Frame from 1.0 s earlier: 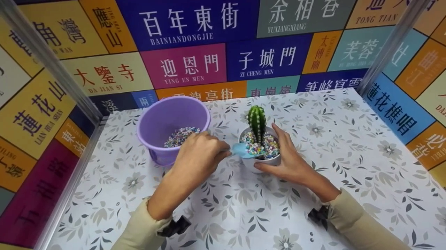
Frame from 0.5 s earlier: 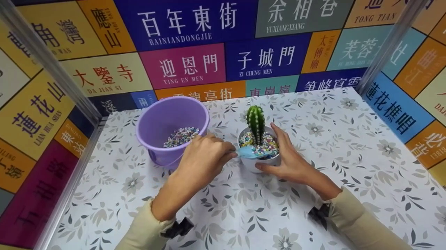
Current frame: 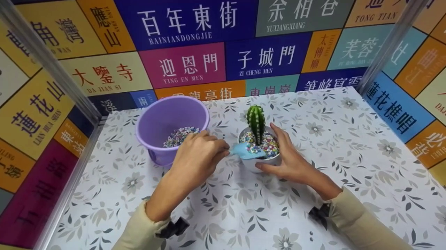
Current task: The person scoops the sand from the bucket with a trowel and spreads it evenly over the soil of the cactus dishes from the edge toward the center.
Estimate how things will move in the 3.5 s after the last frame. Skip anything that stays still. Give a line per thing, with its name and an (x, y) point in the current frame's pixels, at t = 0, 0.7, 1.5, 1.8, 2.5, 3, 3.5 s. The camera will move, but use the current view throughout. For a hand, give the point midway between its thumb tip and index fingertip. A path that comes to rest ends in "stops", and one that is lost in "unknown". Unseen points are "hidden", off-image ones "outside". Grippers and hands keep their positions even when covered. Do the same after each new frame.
light blue plastic trowel: (242, 150) (231, 139) (226, 131) (226, 130) (224, 125) (184, 114) (183, 131)
left hand: (233, 148) (221, 135) (215, 125) (215, 125) (208, 125) (171, 119) (172, 127)

